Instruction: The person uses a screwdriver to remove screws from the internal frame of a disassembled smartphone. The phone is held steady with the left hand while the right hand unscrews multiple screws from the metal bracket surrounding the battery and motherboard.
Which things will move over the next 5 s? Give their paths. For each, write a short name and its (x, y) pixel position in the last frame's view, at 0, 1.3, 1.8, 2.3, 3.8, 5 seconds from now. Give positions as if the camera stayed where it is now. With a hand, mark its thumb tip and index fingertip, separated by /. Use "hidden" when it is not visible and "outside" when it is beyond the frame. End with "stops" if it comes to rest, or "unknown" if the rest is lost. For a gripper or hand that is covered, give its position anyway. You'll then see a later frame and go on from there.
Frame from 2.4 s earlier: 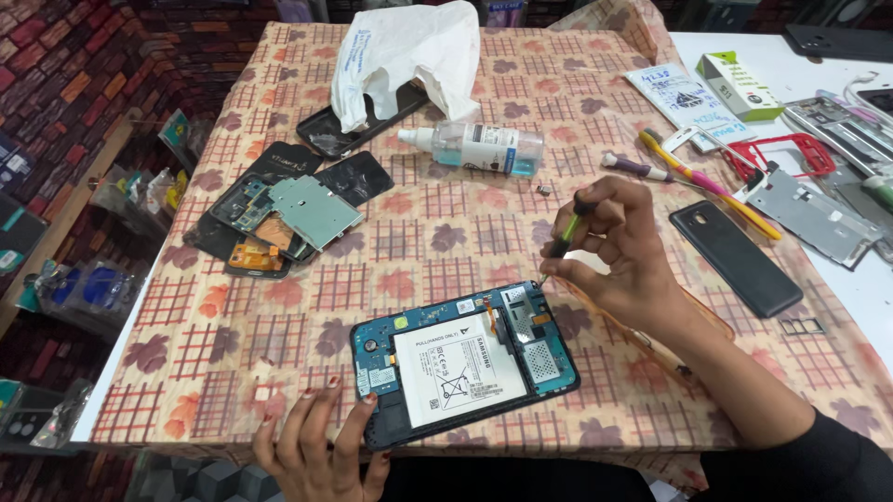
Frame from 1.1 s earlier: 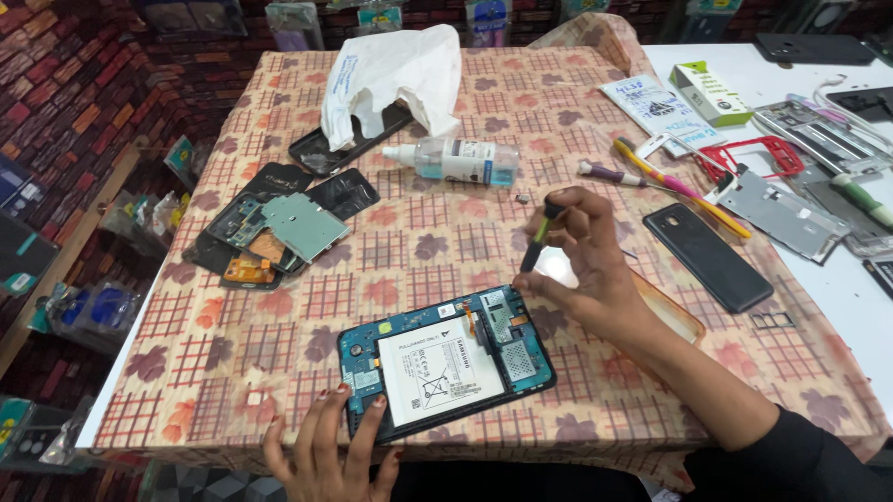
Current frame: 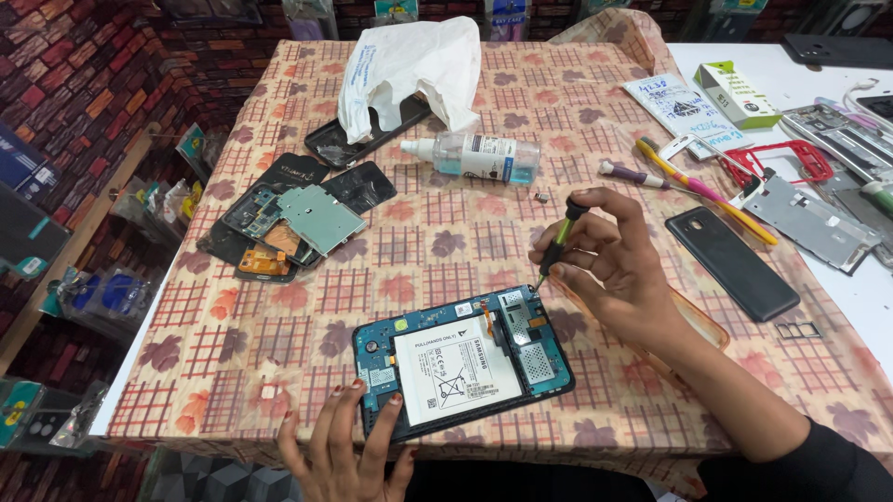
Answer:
green and black precision screwdriver: (557, 243) (532, 287) (564, 239) (573, 239) (573, 245) (558, 239)
left hand: (408, 446)/(390, 400) (409, 448)/(391, 401) (408, 448)/(391, 400) (409, 448)/(392, 399) (409, 449)/(393, 402) (447, 398)/(443, 363)
right hand: (553, 270)/(575, 200) (538, 305)/(525, 231) (563, 258)/(591, 180) (563, 257)/(606, 206) (553, 268)/(599, 225) (561, 266)/(584, 203)

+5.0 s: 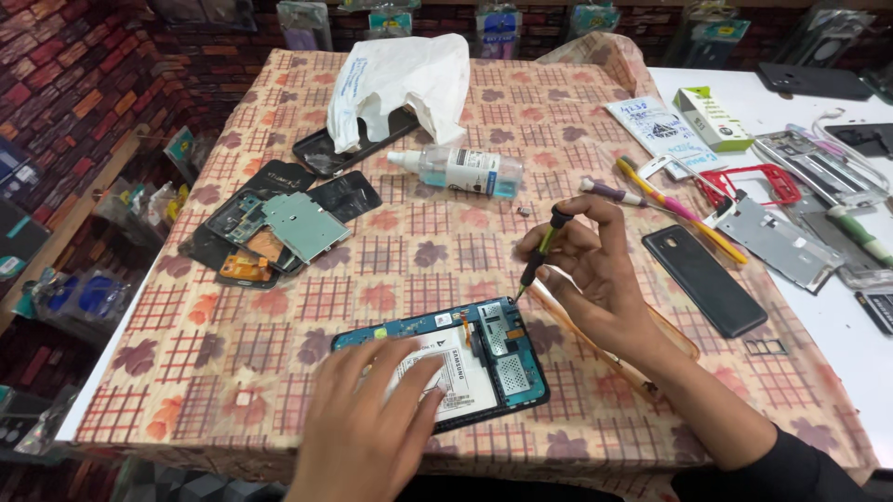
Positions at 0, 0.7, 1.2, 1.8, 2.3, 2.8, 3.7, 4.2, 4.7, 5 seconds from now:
green and black precision screwdriver: (540, 252) (547, 256) (549, 253) (550, 255) (557, 246) (568, 244) (551, 258) (543, 260) (541, 267) (547, 260)
left hand: (428, 405)/(425, 370) (518, 309)/(514, 297) (523, 310)/(514, 297) (524, 308)/(512, 297) (518, 307)/(512, 295) (515, 297)/(506, 284) (510, 301)/(504, 296) (512, 303)/(508, 295) (506, 306)/(511, 301) (514, 309)/(510, 299)
right hand: (542, 279)/(565, 219) (552, 276)/(573, 223) (545, 273)/(574, 214) (547, 275)/(576, 216) (556, 267)/(588, 203) (559, 265)/(602, 203) (541, 279)/(580, 220) (536, 284)/(568, 221) (549, 291)/(568, 237) (551, 280)/(578, 229)

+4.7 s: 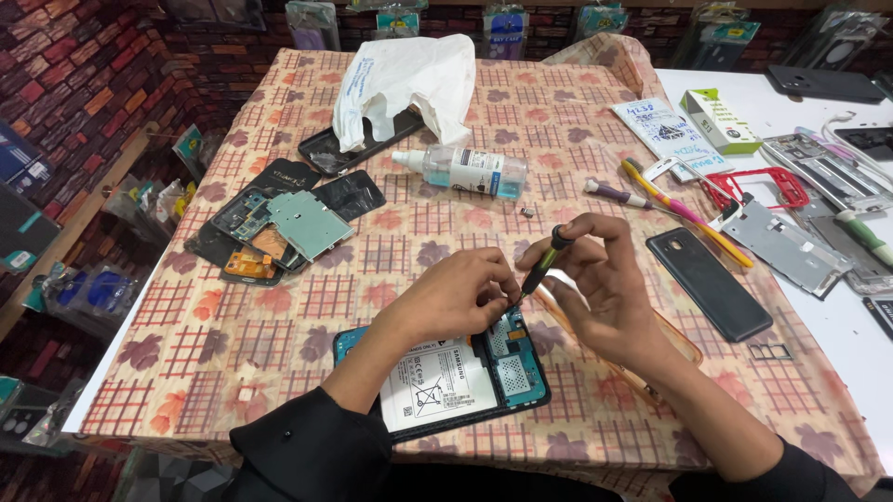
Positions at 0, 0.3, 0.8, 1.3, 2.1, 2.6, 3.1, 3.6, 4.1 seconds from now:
green and black precision screwdriver: (540, 268) (545, 260) (542, 260) (581, 238) (547, 259) (546, 259) (550, 258) (619, 218) (634, 209)
left hand: (503, 306)/(508, 302) (512, 309)/(508, 299) (517, 307)/(505, 293) (520, 305)/(507, 290) (514, 299)/(502, 293) (512, 301)/(504, 293) (516, 307)/(507, 294) (526, 292)/(519, 279) (545, 279)/(544, 267)
right hand: (548, 291)/(567, 237) (549, 281)/(577, 230) (538, 290)/(573, 225) (575, 247)/(629, 189) (540, 277)/(577, 219) (550, 281)/(576, 229) (551, 270)/(584, 221) (616, 222)/(678, 189) (627, 213)/(698, 177)

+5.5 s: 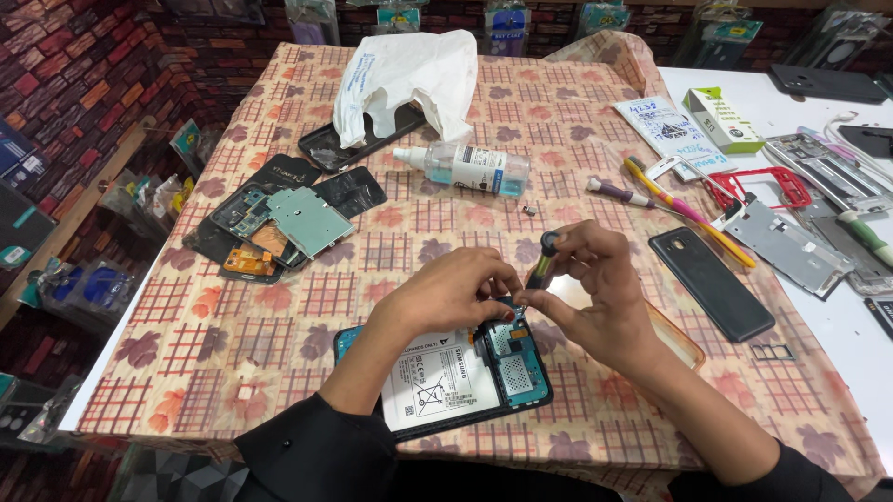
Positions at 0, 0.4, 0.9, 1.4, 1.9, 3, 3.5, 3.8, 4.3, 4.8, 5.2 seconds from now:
green and black precision screwdriver: (539, 273) (539, 276) (546, 269) (550, 264) (548, 263) (608, 223) (545, 283) (545, 282) (551, 278) (552, 276) (560, 249)
opened smartphone with white battery: (445, 370) (445, 370) (445, 370) (445, 370) (445, 370) (445, 370) (445, 370) (446, 371) (429, 362) (432, 336) (431, 334)
left hand: (509, 316)/(512, 294) (508, 316)/(514, 298) (514, 316)/(511, 302) (518, 318)/(514, 299) (522, 317)/(513, 302) (563, 291)/(561, 273) (517, 346)/(521, 315) (509, 401)/(521, 307) (487, 393)/(513, 313) (492, 392)/(525, 285) (508, 362)/(516, 238)
right hand: (525, 297)/(571, 241) (535, 302)/(560, 241) (547, 287)/(571, 232) (552, 280)/(579, 224) (549, 281)/(574, 221) (593, 241)/(642, 170) (542, 309)/(554, 232) (540, 313)/(550, 238) (541, 305)/(566, 230) (543, 299)/(570, 227) (554, 267)/(600, 207)

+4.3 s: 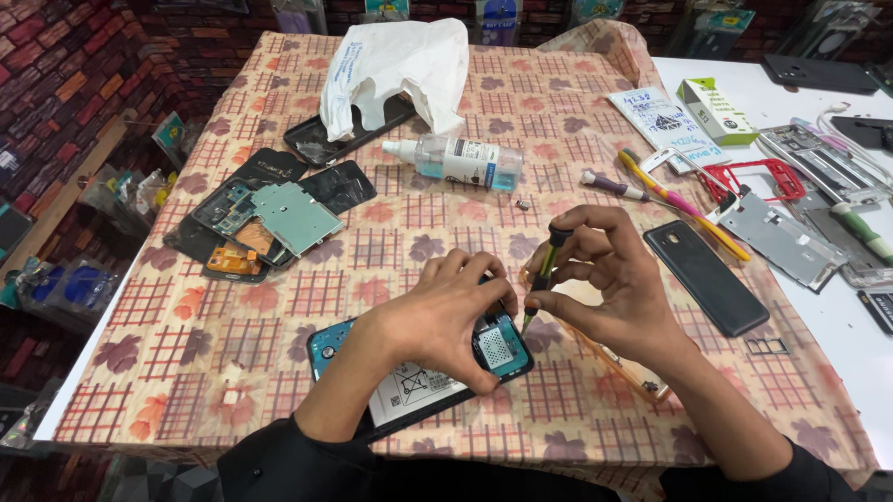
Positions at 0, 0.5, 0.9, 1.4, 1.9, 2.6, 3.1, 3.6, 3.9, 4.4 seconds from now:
green and black precision screwdriver: (544, 275) (545, 273) (553, 245) (550, 271) (541, 286) (547, 277) (536, 260) (340, 298) (349, 314) (349, 319)
opened smartphone with white battery: (420, 363) (423, 335) (422, 334) (422, 334) (432, 339) (448, 343) stops
left hand: (480, 393)/(505, 310) (485, 391)/(518, 281) (501, 361)/(508, 233) (477, 368)/(499, 250) (494, 369)/(508, 262) (457, 253)/(453, 244) (339, 415)/(337, 385) (349, 438)/(345, 395) stops
right hand: (534, 303)/(559, 226) (536, 297)/(564, 222) (547, 264)/(594, 201) (535, 292)/(578, 224) (524, 308)/(558, 237) (531, 293)/(570, 233) (526, 268)/(556, 197) (341, 316)/(343, 244) (352, 331)/(357, 264) (355, 339)/(359, 277)

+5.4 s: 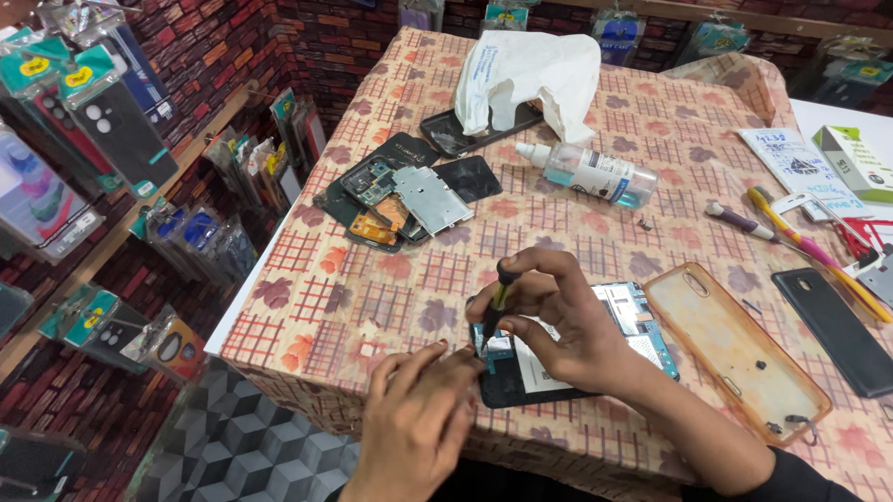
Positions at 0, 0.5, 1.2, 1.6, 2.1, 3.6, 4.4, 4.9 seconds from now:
green and black precision screwdriver: (494, 307) (499, 316) (514, 295) (520, 287) (641, 209) (820, 192) stops
left hand: (467, 399)/(472, 365) (481, 359)/(468, 341) (484, 360)/(474, 347) (486, 355)/(469, 339) (475, 351)/(463, 342) (476, 355)/(470, 341) (467, 361)/(475, 346) (476, 368)/(471, 348)
right hand: (501, 331)/(507, 271) (497, 354)/(515, 282) (505, 331)/(527, 245) (508, 326)/(535, 238) (611, 237)/(720, 149) (776, 205)/outside stops

